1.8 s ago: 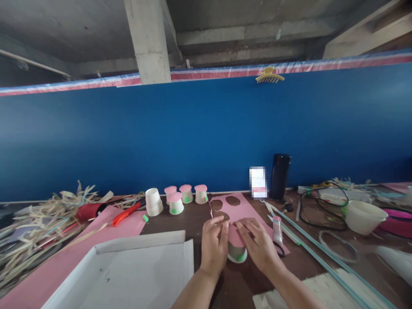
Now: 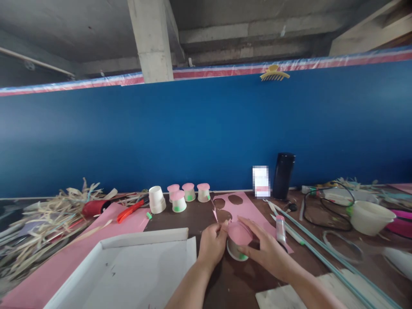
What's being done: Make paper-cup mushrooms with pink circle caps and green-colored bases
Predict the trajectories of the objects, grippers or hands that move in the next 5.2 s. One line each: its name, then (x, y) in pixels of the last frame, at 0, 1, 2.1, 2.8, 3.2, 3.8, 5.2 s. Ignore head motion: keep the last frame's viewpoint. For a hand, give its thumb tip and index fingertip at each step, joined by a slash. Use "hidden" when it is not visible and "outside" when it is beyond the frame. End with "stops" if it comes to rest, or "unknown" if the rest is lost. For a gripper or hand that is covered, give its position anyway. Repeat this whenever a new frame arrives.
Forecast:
left hand: (227, 222)/(230, 236) (226, 221)/(225, 231) (227, 221)/(226, 231) (234, 230)/(233, 226) (235, 236)/(233, 228) (234, 236)/(233, 227) (232, 227)/(233, 227)
right hand: (242, 244)/(238, 217) (239, 243)/(237, 219) (240, 240)/(238, 216) (239, 236)/(238, 217) (238, 237)/(238, 217) (238, 235)/(237, 219) (244, 229)/(241, 218)

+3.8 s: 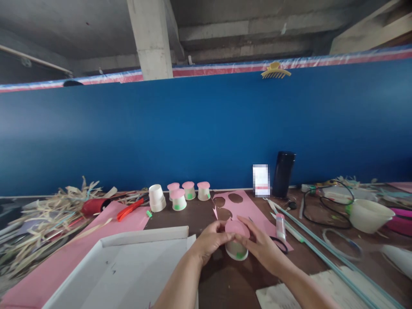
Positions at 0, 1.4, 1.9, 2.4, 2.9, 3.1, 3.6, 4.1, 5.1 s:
left hand: (235, 234)/(233, 225) (232, 225)/(233, 226) (230, 224)/(227, 217) (231, 226)/(236, 220) stops
right hand: (238, 234)/(237, 217) (244, 227)/(242, 216) (244, 229)/(236, 221) (244, 229)/(236, 222) (245, 228)/(235, 220) (245, 228)/(235, 220) (244, 229)/(235, 222) (244, 229)/(235, 219) (242, 234)/(236, 221)

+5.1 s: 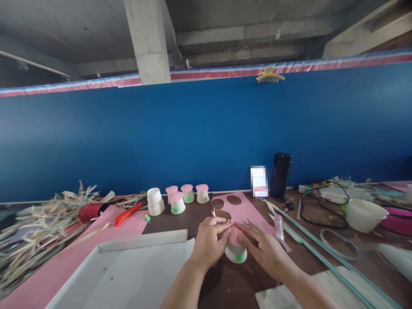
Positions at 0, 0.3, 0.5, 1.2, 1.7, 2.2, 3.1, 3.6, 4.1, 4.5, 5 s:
paper-cup mushroom with pink cap: (236, 243) (236, 243) (237, 243) (236, 243) (236, 243) (236, 244) (237, 243) (235, 241) (220, 222) (209, 212) (197, 204)
left hand: (230, 229)/(235, 223) (234, 232)/(236, 223) (237, 235)/(236, 222) (238, 239)/(235, 221) unknown
right hand: (240, 236)/(234, 223) (239, 237)/(235, 224) (239, 237)/(235, 224) (241, 235)/(235, 223) (244, 231)/(234, 224) (243, 230)/(234, 222) (254, 219)/(248, 214) (254, 220)/(248, 216) (253, 220)/(248, 219) (249, 225)/(243, 222) (244, 229)/(240, 229)

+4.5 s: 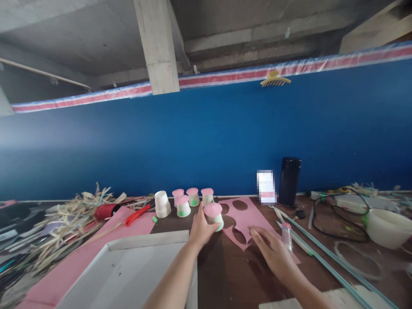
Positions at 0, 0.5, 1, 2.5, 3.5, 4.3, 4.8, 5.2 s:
paper-cup mushroom with pink cap: (214, 216) (202, 208) (201, 207) stops
left hand: (217, 223)/(202, 202) (205, 212)/(193, 199) (204, 213)/(195, 206) (207, 224)/(210, 221) (196, 218)/(197, 223) stops
right hand: (253, 232)/(248, 229) (249, 236)/(245, 235) (246, 240)/(243, 240) (246, 248)/(242, 247) (245, 248)/(241, 247) (245, 249)/(242, 248) (248, 242)/(243, 242) (268, 223)/(263, 223)

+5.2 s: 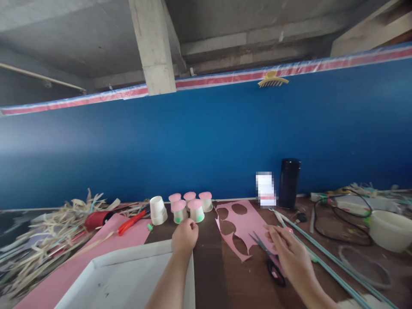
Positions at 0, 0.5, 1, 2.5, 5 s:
shallow white cardboard tray: (129, 281) (131, 286) (142, 301) (163, 299) (174, 291)
left hand: (193, 225)/(194, 228) (195, 228)/(197, 227) (208, 236)/(210, 237) (210, 228)/(212, 224) (228, 244)/(235, 241)
right hand: (270, 229)/(264, 228) (267, 230)/(262, 229) (266, 232)/(259, 233) outside unknown

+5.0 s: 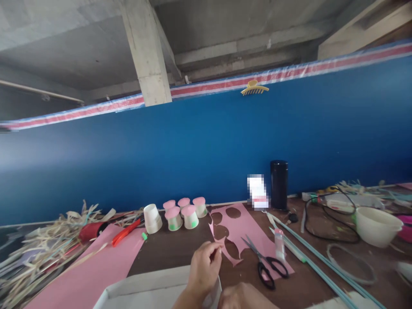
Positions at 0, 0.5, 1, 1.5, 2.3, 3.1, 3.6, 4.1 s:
small glue bottle with pink label: (279, 244) (279, 244) (279, 244) (279, 241) (283, 238) (283, 232) (281, 232) (287, 231)
plain white paper cup: (152, 216) (152, 216) (152, 216) (152, 216) (152, 216) (153, 216) (152, 216) (169, 196)
left hand: (219, 249)/(226, 245) (219, 250)/(227, 248) (220, 251)/(227, 249) (220, 251)/(227, 250) (201, 231)/(207, 228) (158, 205)/(145, 204) (155, 204)/(146, 203) (168, 188)/(158, 187)

